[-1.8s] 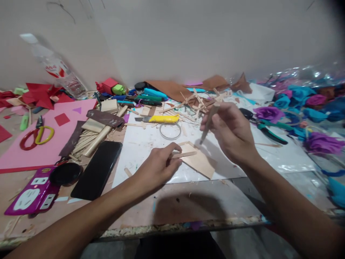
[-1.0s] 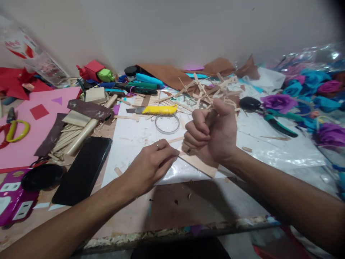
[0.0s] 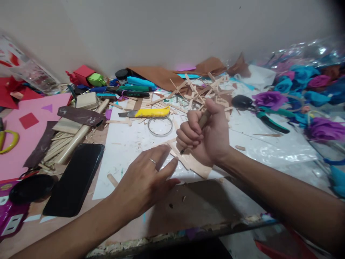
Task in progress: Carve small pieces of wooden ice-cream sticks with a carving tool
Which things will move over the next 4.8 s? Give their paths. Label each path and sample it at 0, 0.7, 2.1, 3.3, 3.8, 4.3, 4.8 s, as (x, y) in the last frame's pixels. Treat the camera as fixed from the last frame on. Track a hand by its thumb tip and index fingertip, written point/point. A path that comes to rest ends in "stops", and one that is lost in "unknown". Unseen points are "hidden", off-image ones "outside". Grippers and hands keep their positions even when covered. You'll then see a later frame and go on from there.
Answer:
wooden-handled carving tool: (201, 124) (203, 124) (189, 134) (195, 134) (222, 130) (196, 133) (195, 132)
left hand: (174, 177)/(178, 163) (180, 187)/(191, 164) (183, 189)/(190, 163) (183, 188)/(191, 164) stops
right hand: (213, 88)/(205, 134) (221, 85)/(205, 134) (189, 104)/(194, 144) (195, 102)/(199, 145) (212, 104)/(217, 147) (193, 107)/(202, 146) (190, 105)/(201, 143)

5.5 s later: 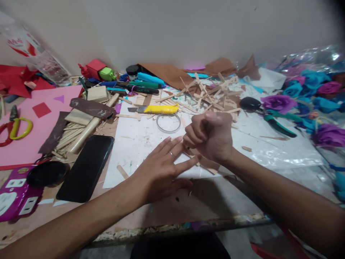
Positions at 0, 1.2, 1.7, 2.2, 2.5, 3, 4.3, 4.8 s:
wooden-handled carving tool: (206, 128) hidden (250, 123) (222, 125) (211, 125) (200, 126) stops
wooden ice-cream stick: hidden hidden (188, 154) (188, 152) (183, 148) (174, 141) (179, 150) (182, 151)
left hand: (190, 182)/(199, 158) (188, 182)/(195, 162) (190, 183)/(198, 159) (184, 167)/(193, 153) (174, 156)/(189, 152) (166, 150)/(175, 146) (171, 161)/(180, 151) (173, 162)/(186, 151)
right hand: (208, 95)/(211, 140) (195, 120)/(204, 145) unknown

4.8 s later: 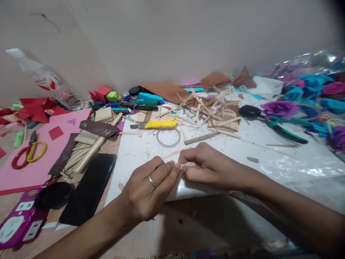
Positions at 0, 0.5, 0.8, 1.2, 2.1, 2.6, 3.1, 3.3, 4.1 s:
wooden ice-cream stick: (181, 168) (178, 162) (177, 163) (174, 163) (171, 152) (148, 140) (154, 145) (156, 144) (168, 151)
left hand: (172, 180)/(184, 168) (174, 167)/(177, 168) (173, 167)/(174, 173) (173, 166)/(173, 173) (167, 157)/(165, 158) (156, 145)/(153, 146) (164, 151)/(160, 147) (166, 152)/(163, 149) (173, 162)/(175, 159)
right hand: (184, 172)/(184, 178) (180, 166)/(179, 171) (181, 167)/(183, 175) (185, 164)/(183, 171) (193, 134)/(190, 132) (189, 148)/(191, 151) (194, 147)/(197, 152) (190, 149)/(191, 153) (175, 164)/(174, 168)

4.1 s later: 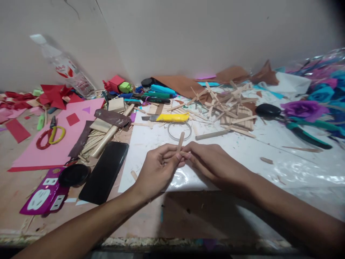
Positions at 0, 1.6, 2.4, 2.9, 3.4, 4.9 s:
wooden-handled carving tool: (212, 135) hidden (208, 158) (210, 155) (214, 157) (250, 143)
wooden ice-cream stick: (180, 143) (194, 158) (191, 159) (193, 161) (195, 153) (201, 164)
flat rectangular wooden block: (216, 170) (216, 170) (210, 175) (210, 173) (214, 178) (214, 178)
left hand: (185, 154)/(186, 151) (186, 164)/(190, 160) (186, 162)/(190, 162) (188, 167)/(192, 163) (187, 170)/(194, 163) (198, 202)/(213, 176)

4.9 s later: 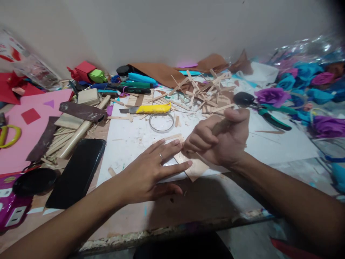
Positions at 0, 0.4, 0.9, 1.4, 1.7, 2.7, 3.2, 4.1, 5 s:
wooden-handled carving tool: (218, 128) (215, 135) (209, 132) (210, 135) (213, 134) (214, 132) (209, 135) (235, 115) (230, 117)
wooden ice-cream stick: (182, 155) (180, 158) (181, 160) hidden hidden hidden hidden (188, 158) (171, 149)
left hand: (180, 192)/(193, 166) (182, 193)/(194, 166) (183, 193)/(194, 166) (184, 192)/(194, 165) (184, 193)/(194, 167) (185, 193)/(194, 167) (185, 192)/(193, 167) (186, 187)/(190, 168) (163, 145)/(151, 151)
right hand: (240, 94)/(222, 140) (223, 112)/(221, 147) (219, 94)/(216, 144) (218, 110)/(216, 148) (231, 97)/(218, 147) (228, 97)/(220, 147) (216, 108)/(214, 147) (281, 65)/(245, 125) (264, 78)/(232, 132)

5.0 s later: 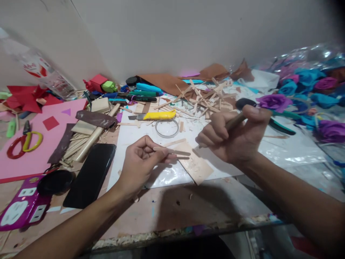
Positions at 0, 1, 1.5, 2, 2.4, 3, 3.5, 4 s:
wooden-handled carving tool: (231, 124) (207, 158) (197, 155) (200, 149) (209, 147) (214, 134) (209, 141) (204, 146)
wooden ice-cream stick: (178, 153) (177, 165) (176, 154) (173, 152) (181, 158) (185, 161) stops
left hand: (171, 149)/(159, 154) (180, 157)/(173, 149) (175, 151)/(162, 153) (175, 157)/(170, 153) (176, 164)/(179, 163) (178, 170)/(185, 165) (179, 171)/(185, 167) (178, 171)/(186, 168)
right hand: (257, 93)/(234, 137) (184, 165)/(198, 168) (184, 160)/(188, 160) (190, 153)/(186, 152) (187, 154)/(190, 154) (241, 104)/(204, 148) (238, 112)/(198, 154) (222, 125)/(194, 161)

